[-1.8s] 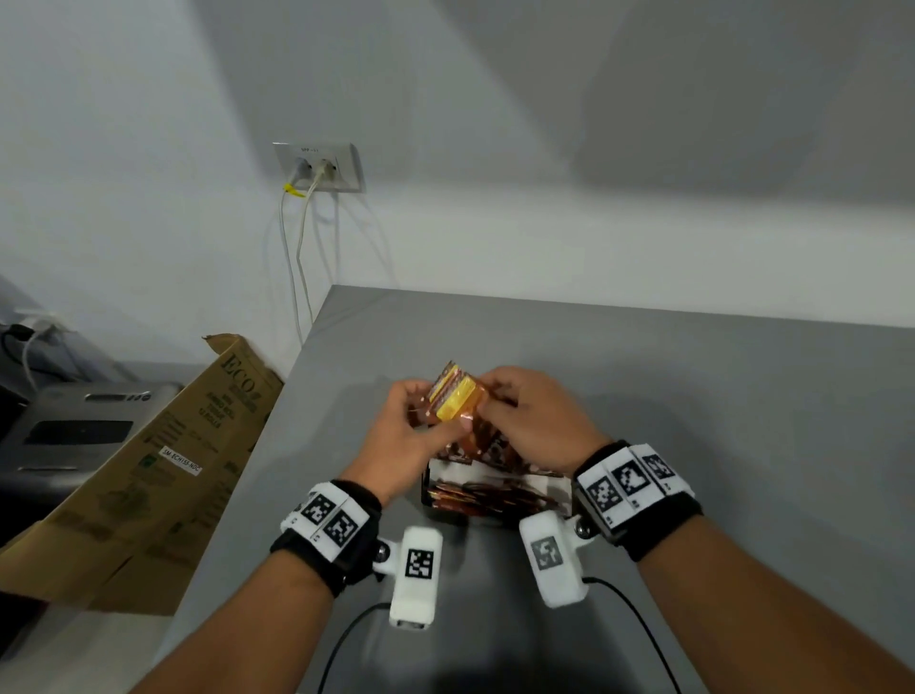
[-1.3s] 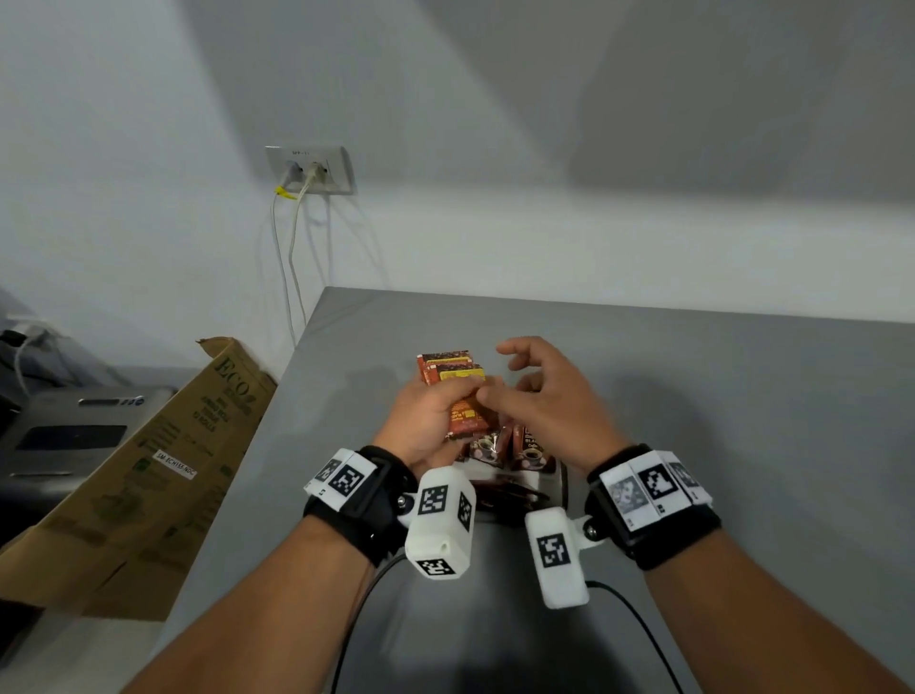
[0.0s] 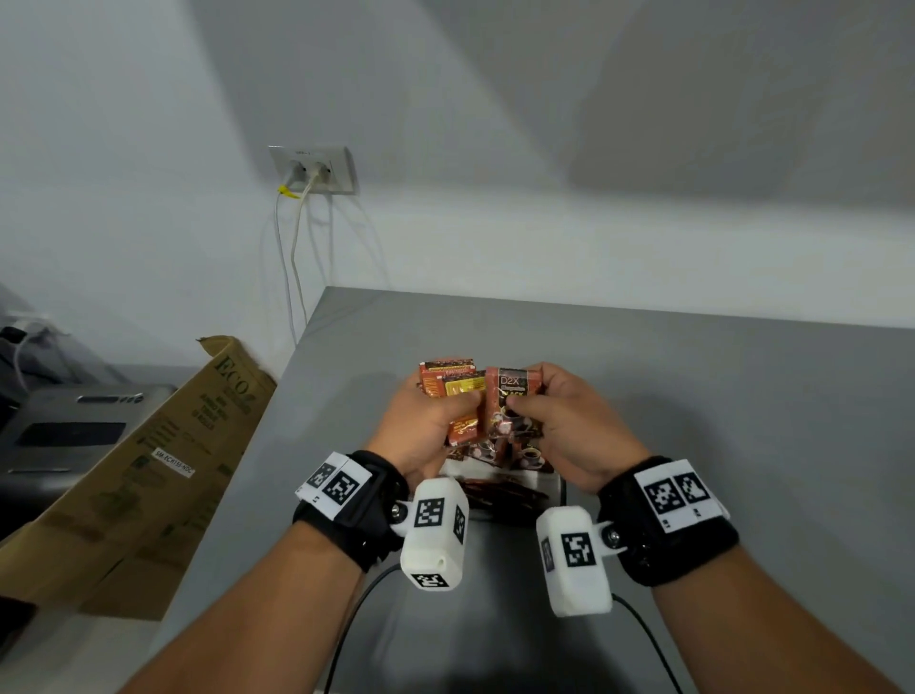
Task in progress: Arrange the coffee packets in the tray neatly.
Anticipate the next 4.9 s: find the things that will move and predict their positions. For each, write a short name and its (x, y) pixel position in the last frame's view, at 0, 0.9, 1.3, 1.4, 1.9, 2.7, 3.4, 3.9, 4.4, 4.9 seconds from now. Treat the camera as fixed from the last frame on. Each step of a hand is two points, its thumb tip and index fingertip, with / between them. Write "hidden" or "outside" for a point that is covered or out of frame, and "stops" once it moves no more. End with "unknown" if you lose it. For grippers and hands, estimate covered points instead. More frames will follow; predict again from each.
bunch of orange coffee packets: (479, 398) (484, 383) (483, 384) (483, 384) (482, 394) (486, 393) (507, 374) (496, 389) (499, 386) (471, 404)
left hand: (478, 402)/(474, 381) (468, 386)/(467, 368) (479, 412)/(472, 371) (475, 407)/(477, 360) (464, 390)/(479, 369) (477, 409)/(466, 367) (462, 370)/(484, 408) (456, 390)/(476, 376) (456, 409)/(475, 382) (478, 399)/(510, 384)
right hand: (506, 401)/(504, 385) (519, 381)/(522, 358) (507, 382)/(503, 367) (506, 382)/(504, 365) (508, 371)/(509, 361) (513, 392)/(503, 376) (526, 360)/(522, 351) (517, 380)/(509, 366) (514, 391)/(514, 349) (469, 430)/(481, 343)

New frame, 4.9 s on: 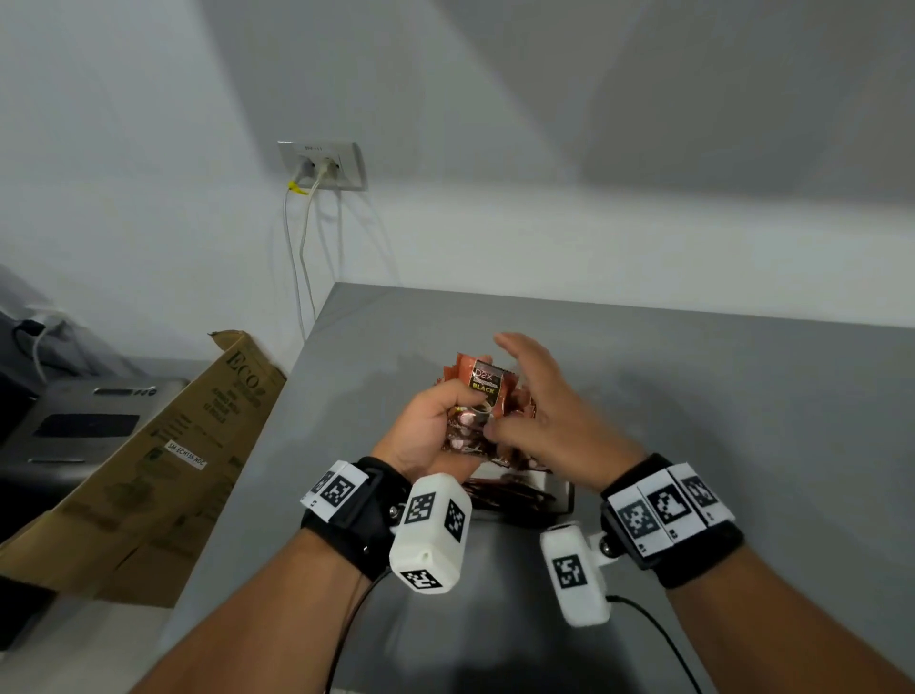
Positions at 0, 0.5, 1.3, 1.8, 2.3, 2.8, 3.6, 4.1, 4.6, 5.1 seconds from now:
bunch of orange coffee packets: (478, 405) (478, 418) (488, 397) (424, 411) (421, 417) (420, 424) (456, 430) (458, 432) (442, 408) (496, 392)
left hand: (485, 400)/(518, 386) (499, 412)/(505, 371) (513, 422)/(501, 351) (456, 416)/(448, 391) (452, 425)/(448, 404) (446, 438)/(445, 416) (468, 453)/(482, 440) (469, 457)/(484, 440) (462, 422)/(473, 395) (527, 422)/(510, 353)
right hand: (475, 431)/(488, 343) (466, 464)/(447, 380) (509, 384)/(509, 381) (557, 439)/(547, 434) (506, 447)/(510, 448) (485, 460)/(502, 464) (485, 475)/(500, 470) (480, 474)/(493, 465) (533, 417)/(527, 402) (518, 385)/(521, 380)

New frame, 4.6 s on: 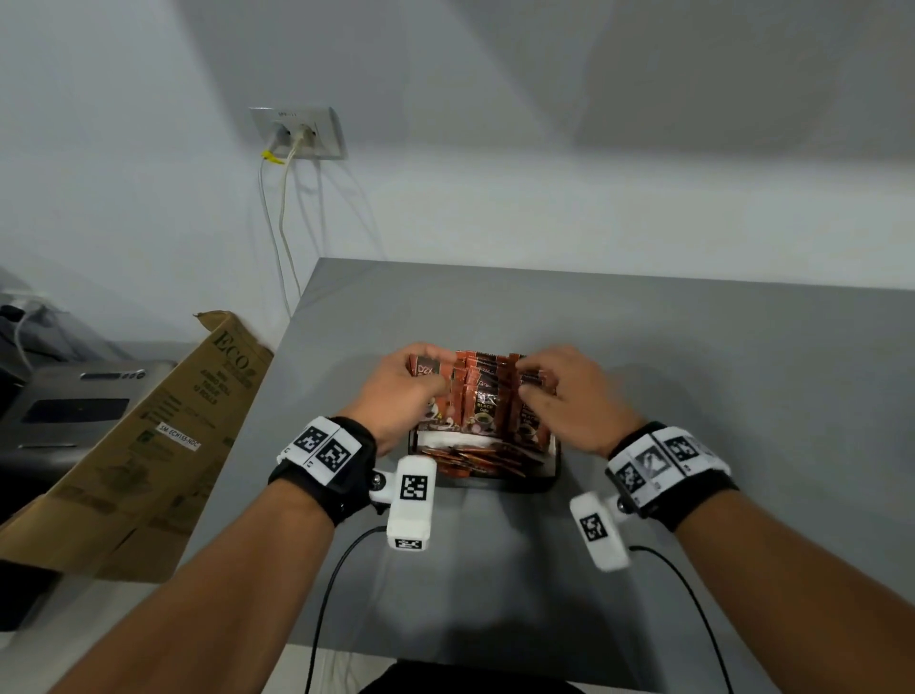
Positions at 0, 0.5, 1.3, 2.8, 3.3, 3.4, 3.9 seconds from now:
bunch of orange coffee packets: (427, 378) (479, 360) (442, 371) (414, 376) (378, 407) (376, 408) (409, 389)
left hand: (447, 391)/(458, 364) (511, 389)/(494, 321) (460, 382)/(452, 352) (424, 369)/(418, 354) (384, 399)/(387, 377) (386, 399)/(388, 377) (432, 404)/(416, 368)
right hand: (518, 384)/(513, 371) (501, 352)/(504, 346) (475, 372)/(470, 351) (457, 365)/(450, 357) (462, 385)/(442, 396) (463, 384)/(439, 394) (436, 380)/(421, 376)

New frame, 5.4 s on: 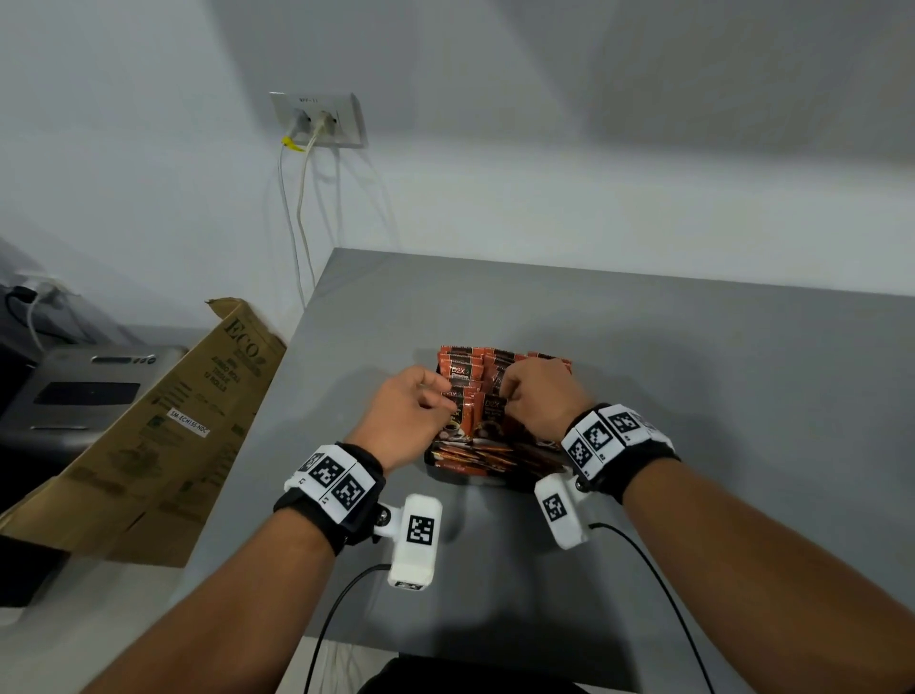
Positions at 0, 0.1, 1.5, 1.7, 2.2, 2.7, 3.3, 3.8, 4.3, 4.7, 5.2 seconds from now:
bunch of orange coffee packets: hidden hidden (535, 396) (508, 379) (479, 355) (485, 356) (483, 352) (514, 334) (517, 357) (550, 363) (506, 364)
left hand: (448, 410)/(449, 390) (450, 417)/(453, 396) (521, 424)/(495, 388) (535, 368)/(538, 356) (494, 352)/(488, 312) (499, 345)/(494, 324) (493, 338)/(504, 331) (462, 313)/(507, 348) (493, 370)/(482, 346) (450, 337)/(458, 344) (491, 343)/(527, 350)
right hand: (512, 400)/(504, 397) (511, 400)/(505, 396) (551, 403)/(537, 394) (526, 380)/(508, 371) (506, 379)/(518, 345) (505, 371)/(519, 370) (500, 352)/(505, 343) (535, 320)/(545, 312) (522, 346)/(533, 336) (550, 356)/(551, 331) (508, 352)/(505, 338)

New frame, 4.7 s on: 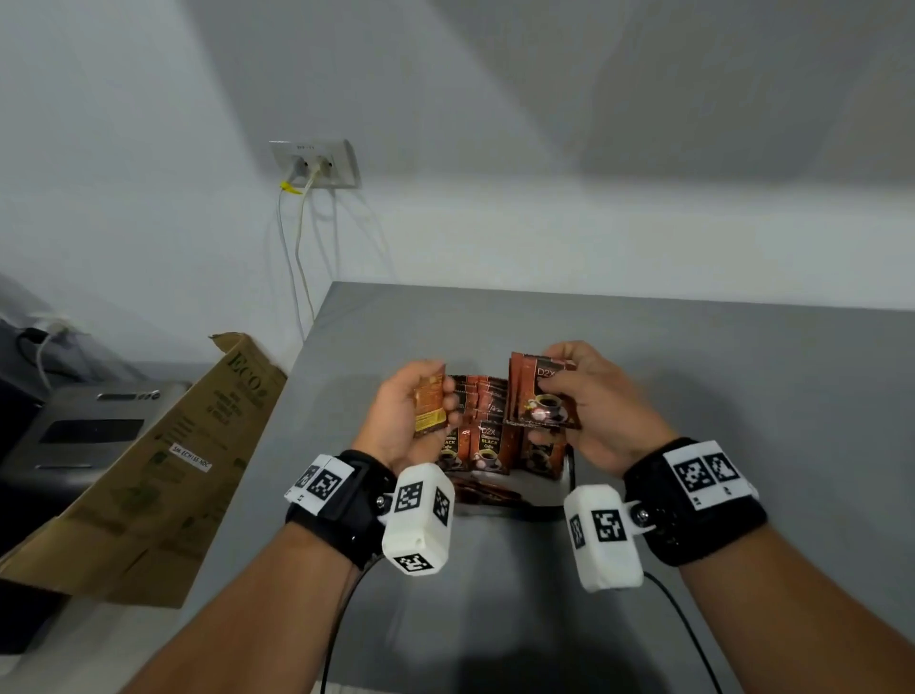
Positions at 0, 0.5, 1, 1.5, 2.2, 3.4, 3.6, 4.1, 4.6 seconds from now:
bunch of orange coffee packets: (539, 391) (496, 392) (476, 412) (473, 395) (441, 413) (461, 421) (462, 423) (467, 433) (469, 439)
left hand: (441, 368)/(448, 374) (480, 372)/(516, 378) (495, 411)/(513, 392) (503, 421)/(487, 350) (455, 427)/(454, 388) (466, 437)/(474, 404) (476, 441)/(478, 405) (483, 444)/(482, 411) (473, 452)/(482, 419)
right hand: (539, 383)/(539, 359) (497, 380)/(494, 367) (472, 465)/(455, 373) (489, 388)/(485, 369) (563, 444)/(548, 440) (556, 439)/(544, 440) (556, 444)/(547, 443) (543, 478)/(542, 460) (543, 470)/(541, 458)

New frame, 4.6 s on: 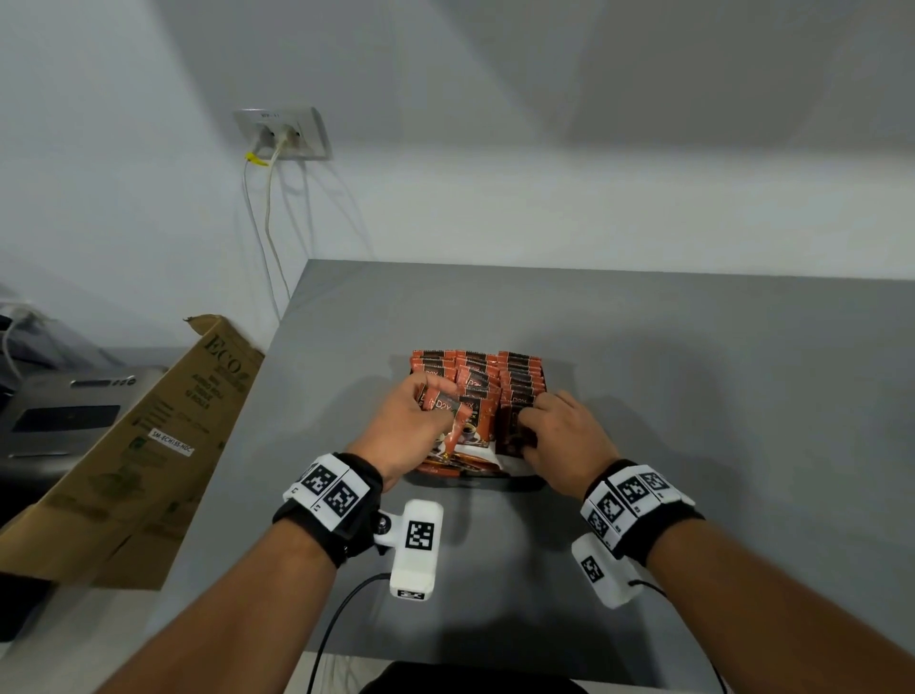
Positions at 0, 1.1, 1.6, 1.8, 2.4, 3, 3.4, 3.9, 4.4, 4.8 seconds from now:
bunch of orange coffee packets: (445, 412) (423, 413) hidden hidden hidden hidden hidden hidden hidden hidden
bunch of orange coffee packets: (456, 467) (456, 467) (456, 467) (456, 467) (445, 453) (436, 443) (444, 394) (442, 409) (444, 418) (444, 397)
left hand: (449, 425)/(458, 393) (422, 416)/(423, 391) (427, 421)/(437, 398) (417, 441)/(432, 409) (423, 453)/(432, 424) (413, 449)/(415, 412) (419, 356)/(454, 361) (448, 388)/(479, 381) (462, 414)/(479, 392) (465, 375)/(460, 349)
right hand: (520, 442)/(519, 430) (478, 394)/(470, 388) (539, 415)/(525, 407) (537, 428)/(524, 419) (446, 469)/(453, 452) (451, 437)/(446, 441) (457, 377)/(437, 375) (434, 445)/(445, 324) (432, 474)/(421, 358) (465, 396)/(466, 365)

